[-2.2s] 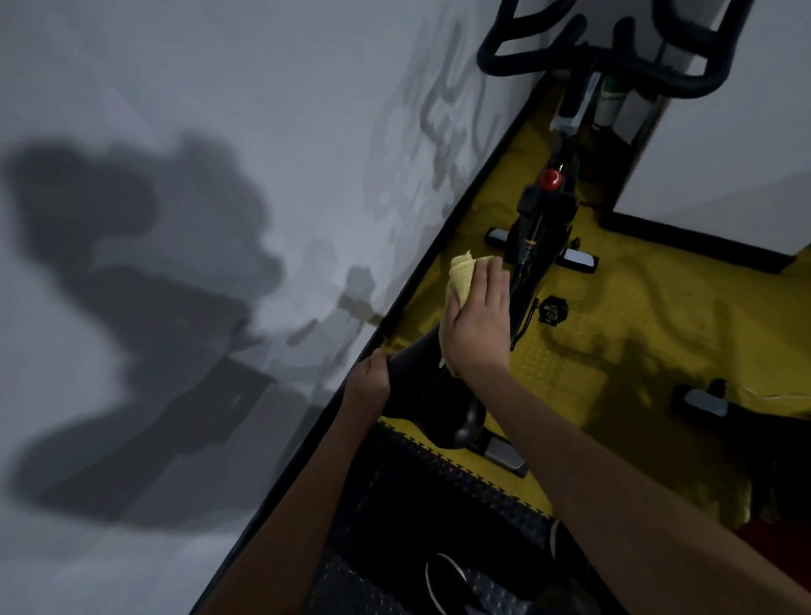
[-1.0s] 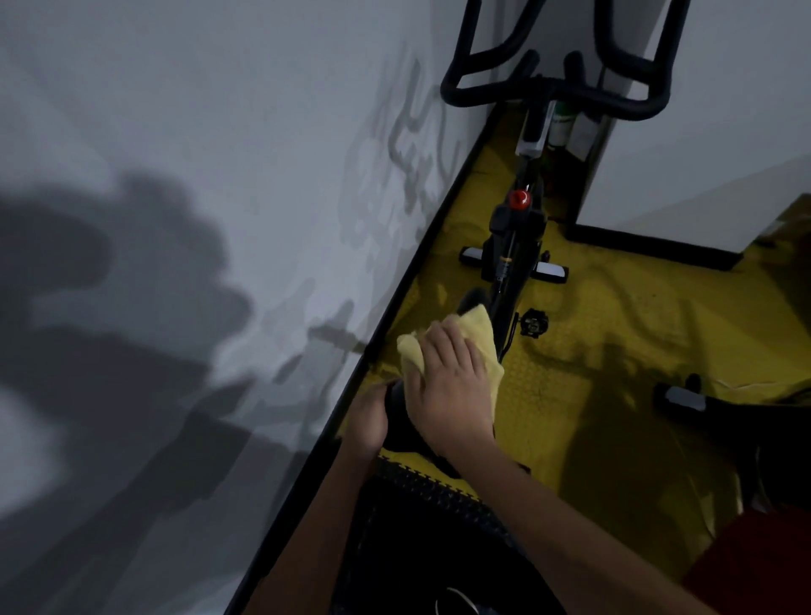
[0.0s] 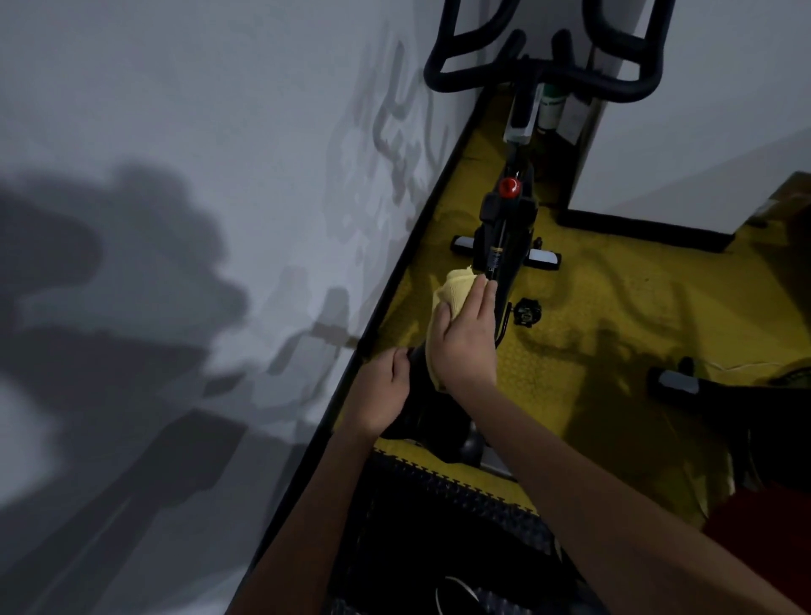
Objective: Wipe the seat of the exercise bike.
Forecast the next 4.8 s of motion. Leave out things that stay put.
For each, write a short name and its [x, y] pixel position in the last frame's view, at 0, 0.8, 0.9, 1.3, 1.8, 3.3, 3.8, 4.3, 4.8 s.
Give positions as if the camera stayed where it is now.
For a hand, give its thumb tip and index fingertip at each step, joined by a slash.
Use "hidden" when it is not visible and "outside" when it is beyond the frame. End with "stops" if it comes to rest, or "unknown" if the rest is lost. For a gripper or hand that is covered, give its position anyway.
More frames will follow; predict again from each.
yellow towel: [452, 302] [455, 364] [453, 370] [457, 322] [460, 276] [452, 375] [450, 336] [461, 296] [458, 286]
right hand: [447, 302]/[485, 279] [439, 364]/[479, 336] [436, 375]/[475, 342] [444, 321]/[486, 304] [451, 276]/[481, 262] [440, 380]/[480, 351] [436, 345]/[478, 316] [447, 299]/[487, 284] [446, 289]/[485, 271]

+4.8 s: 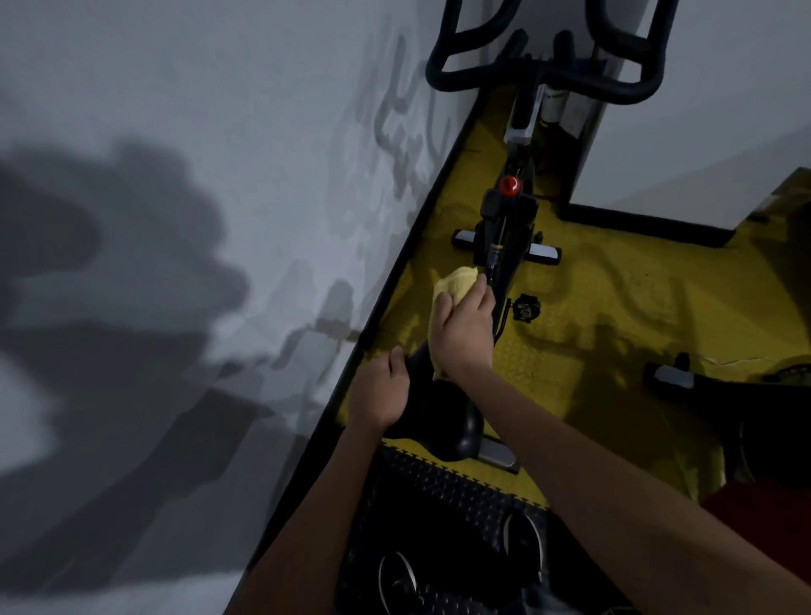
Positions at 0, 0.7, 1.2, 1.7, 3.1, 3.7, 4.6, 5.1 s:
yellow towel: [456, 290] [457, 292] [448, 318] [475, 332] [454, 334] [429, 369] [423, 390] [406, 412]
left hand: [396, 345]/[400, 379] [395, 344]/[401, 378] [396, 347]/[398, 379] [391, 352]/[397, 384] [393, 378]/[379, 389] [389, 434]/[398, 439] [394, 455]/[425, 437] [391, 461]/[424, 444]
right hand: [445, 295]/[483, 276] [446, 292]/[482, 276] [438, 322]/[477, 297] [421, 302]/[451, 309] [423, 326]/[421, 327] [385, 365]/[369, 385] [420, 399]/[370, 400] [391, 420]/[364, 414]

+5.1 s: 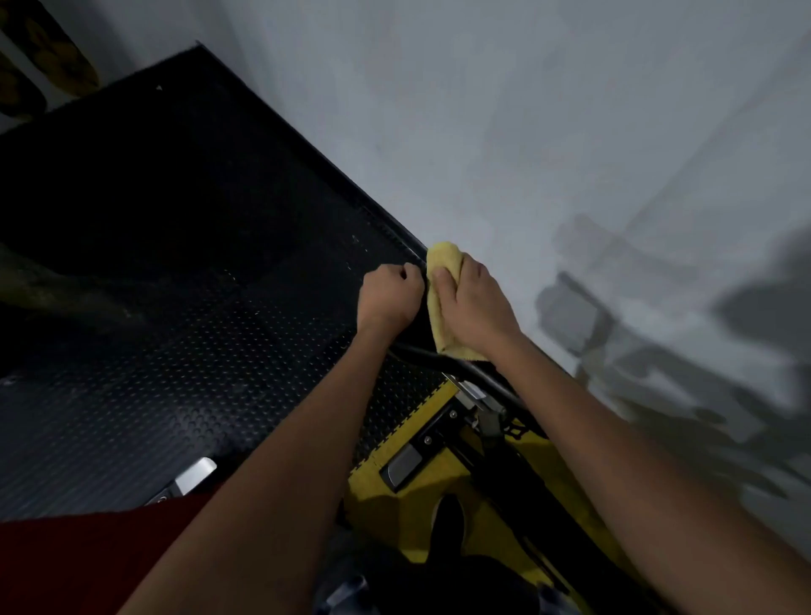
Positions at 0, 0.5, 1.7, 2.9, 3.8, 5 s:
yellow towel: [445, 298] [438, 291] [450, 308] [475, 349] [449, 293] [459, 335]
left hand: [409, 264]/[409, 297] [407, 260]/[407, 293] [406, 264]/[405, 297] [405, 268]/[401, 294] [406, 271]/[410, 269] [400, 267]/[406, 271]
right hand: [440, 271]/[460, 265] [436, 259]/[450, 262] [449, 272]/[464, 279] [465, 311]/[481, 324] [454, 250]/[456, 266] [454, 300]/[471, 300]

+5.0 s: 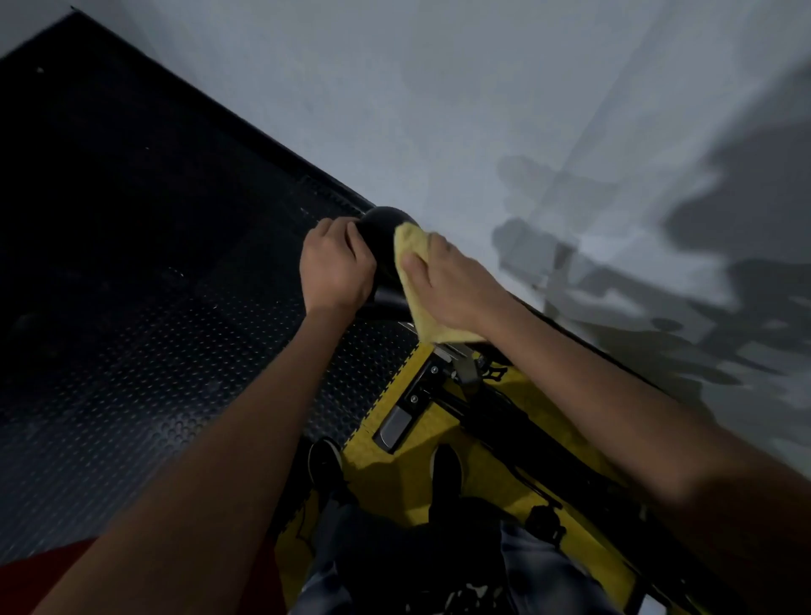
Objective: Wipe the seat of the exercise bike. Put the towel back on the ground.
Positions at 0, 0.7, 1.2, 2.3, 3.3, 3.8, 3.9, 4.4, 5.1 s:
yellow towel: [419, 288] [420, 286] [434, 298] [425, 230] [365, 181] [199, 169] [179, 175] [196, 148] [247, 150]
left hand: [346, 228]/[354, 231] [346, 228]/[356, 236] [347, 230]/[356, 235] [405, 192]/[406, 225] [347, 77]/[351, 118] [141, 116]/[166, 135] [131, 128]/[147, 135] [161, 95]/[165, 108] [236, 110]/[236, 124]
right hand: [408, 252]/[426, 251] [408, 251]/[430, 255] [427, 282]/[444, 282] [436, 179]/[437, 181] [379, 98]/[399, 136] [207, 78]/[222, 119] [189, 87]/[208, 121] [235, 92]/[259, 115] [276, 130]/[281, 143]

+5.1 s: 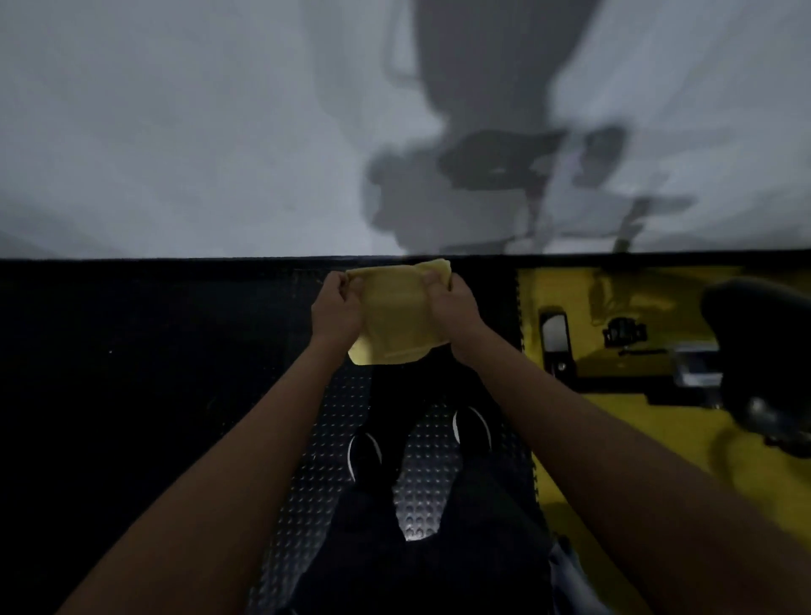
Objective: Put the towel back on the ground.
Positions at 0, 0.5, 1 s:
yellow towel: [397, 312] [396, 360] [419, 377]
left hand: [356, 277]/[357, 291] [371, 336]/[373, 340] [403, 358]/[401, 362]
right hand: [427, 271]/[426, 279] [423, 341]/[422, 349] [437, 368]/[438, 373]

